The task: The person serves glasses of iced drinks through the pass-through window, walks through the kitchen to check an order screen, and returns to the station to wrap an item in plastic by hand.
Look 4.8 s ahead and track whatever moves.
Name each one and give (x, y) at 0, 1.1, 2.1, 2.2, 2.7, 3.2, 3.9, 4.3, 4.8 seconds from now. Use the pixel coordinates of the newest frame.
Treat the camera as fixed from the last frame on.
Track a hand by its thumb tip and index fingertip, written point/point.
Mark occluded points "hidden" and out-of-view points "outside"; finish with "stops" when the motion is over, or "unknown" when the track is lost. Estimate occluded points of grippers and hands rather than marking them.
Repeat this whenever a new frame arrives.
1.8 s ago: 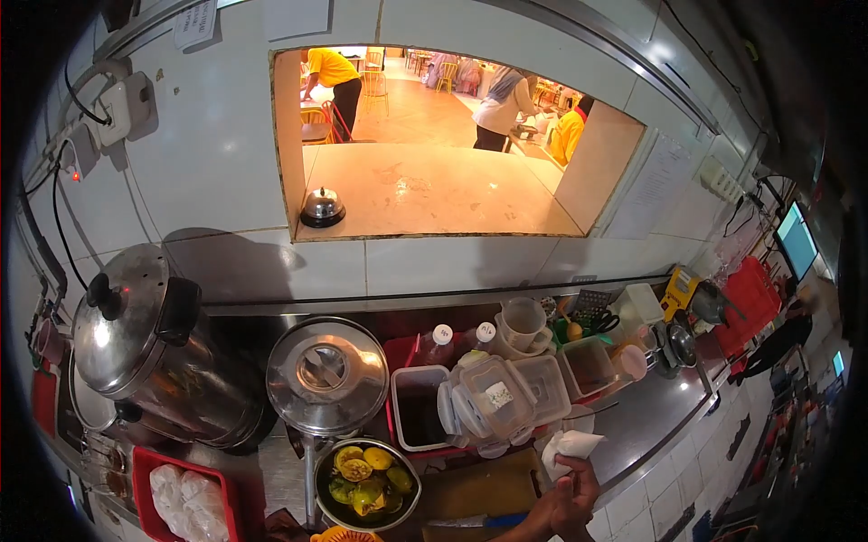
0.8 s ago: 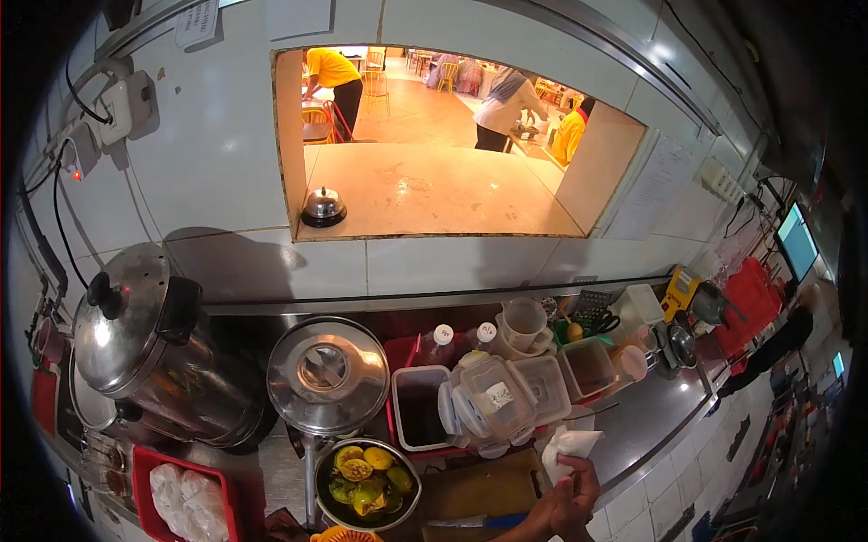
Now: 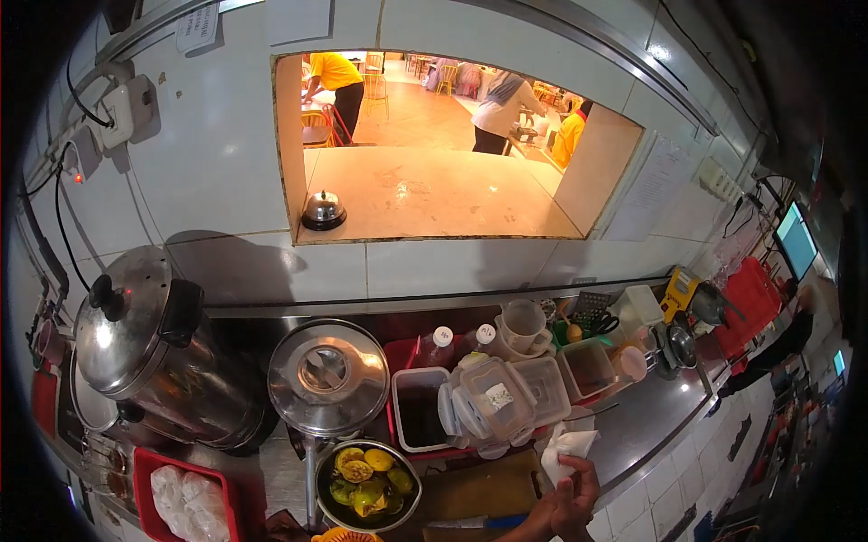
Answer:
right hand: (561, 481)/(563, 460) (563, 478)/(564, 458) (559, 489)/(567, 448) (569, 484)/(568, 447) (551, 483)/(572, 443) (551, 478)/(573, 437) (549, 476)/(570, 437) (550, 477)/(571, 439) (543, 482)/(562, 453)

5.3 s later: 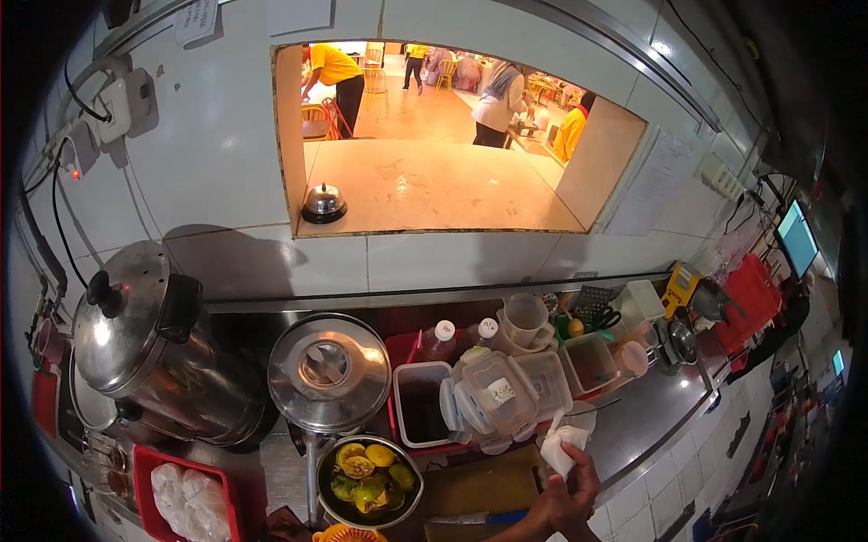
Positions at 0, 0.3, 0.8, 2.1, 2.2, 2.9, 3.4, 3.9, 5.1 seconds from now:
left hand: (583, 483)/(592, 477) (581, 485)/(591, 480) (583, 484)/(593, 477) (572, 477)/(569, 439) (567, 475)/(565, 439) (559, 469)/(557, 450) (552, 465)/(551, 454) (549, 465)/(549, 452) (556, 463)/(555, 452)
right hand: (551, 478)/(564, 448) (564, 480)/(561, 453) (554, 471)/(554, 459) (600, 463)/(581, 449) (603, 458)/(579, 452) (587, 450)/(586, 447) (593, 445)/(594, 443) (581, 455)/(583, 449) (599, 446)/(602, 440)

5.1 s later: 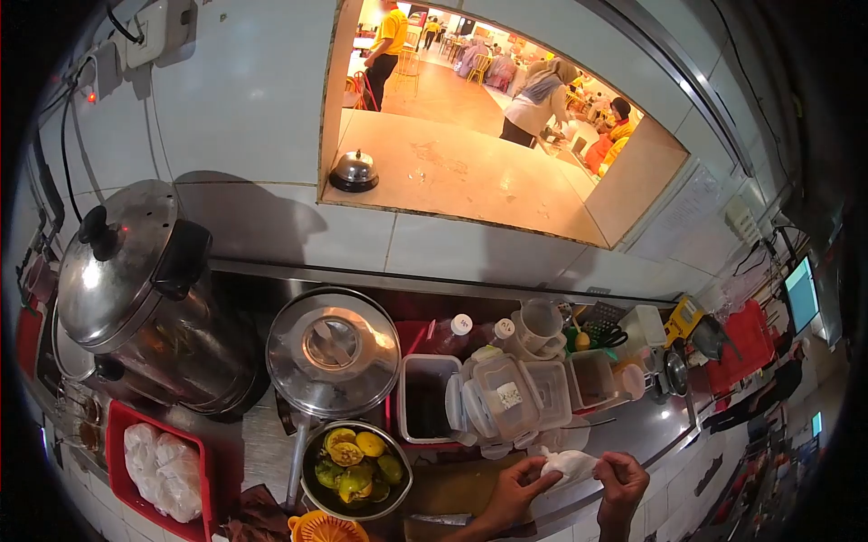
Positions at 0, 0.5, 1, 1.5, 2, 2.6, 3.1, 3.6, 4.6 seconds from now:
right hand: (601, 464)/(604, 458) (583, 470)/(588, 460) (596, 462)/(597, 458) (585, 466)/(592, 453) (591, 460)/(586, 455) (605, 455)/(594, 467) (582, 468)/(582, 467) (589, 465)/(592, 467) (594, 459)/(596, 464)

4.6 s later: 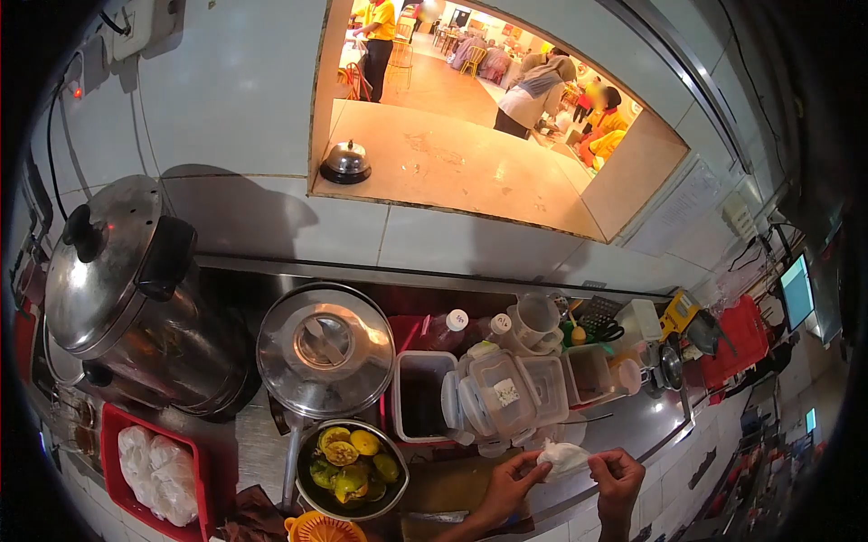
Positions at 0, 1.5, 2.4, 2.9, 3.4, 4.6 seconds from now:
small white knotted plastic bag: (563, 458) (547, 465) (543, 463) (540, 459) (542, 443) (576, 473)
left hand: (547, 464)/(548, 452) (558, 478)/(555, 461) (557, 477)/(553, 459) (548, 472)/(544, 455) (556, 459)/(550, 436) (470, 160)/(441, 144)
right hand: (594, 457)/(596, 462) (573, 468)/(573, 464) (575, 469)/(574, 462) (581, 463)/(584, 457) (567, 452)/(576, 428) (627, 398)/(630, 399)

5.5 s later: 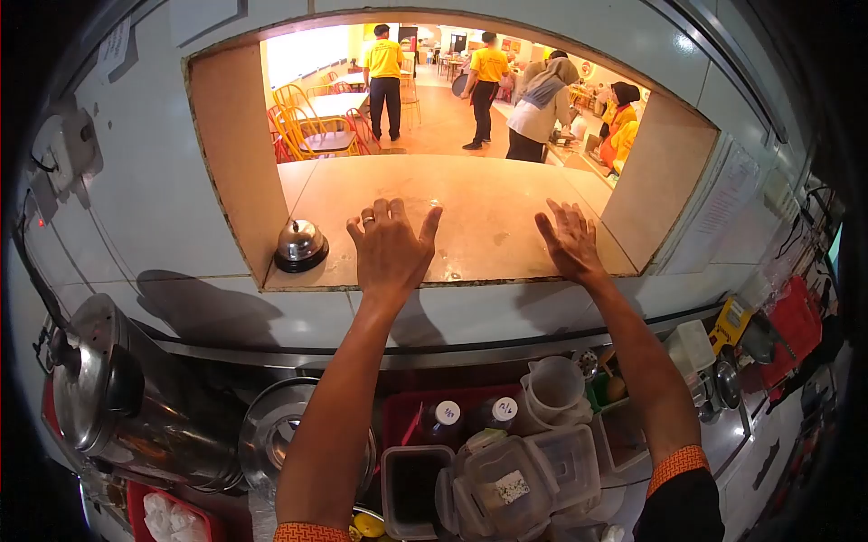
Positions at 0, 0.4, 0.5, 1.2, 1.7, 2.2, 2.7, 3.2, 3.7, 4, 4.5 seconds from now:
left hand: (434, 213)/(396, 204) (423, 206)/(379, 193) (421, 205)/(373, 190) (392, 208)/(334, 190) (397, 213)/(348, 187) (398, 215)/(353, 188) (401, 218)/(358, 189) (401, 217)/(359, 195) (401, 217)/(360, 199) (404, 212)/(366, 202) (408, 203)/(374, 206)
right hand: (538, 219)/(554, 201) (538, 218)/(559, 199) (538, 218)/(559, 199) (544, 213)/(563, 198) (546, 214)/(566, 198) (547, 213)/(563, 197) (548, 212)/(564, 196) (546, 212)/(564, 198) (547, 214)/(564, 199) (555, 213)/(570, 205) (566, 211)/(575, 215)

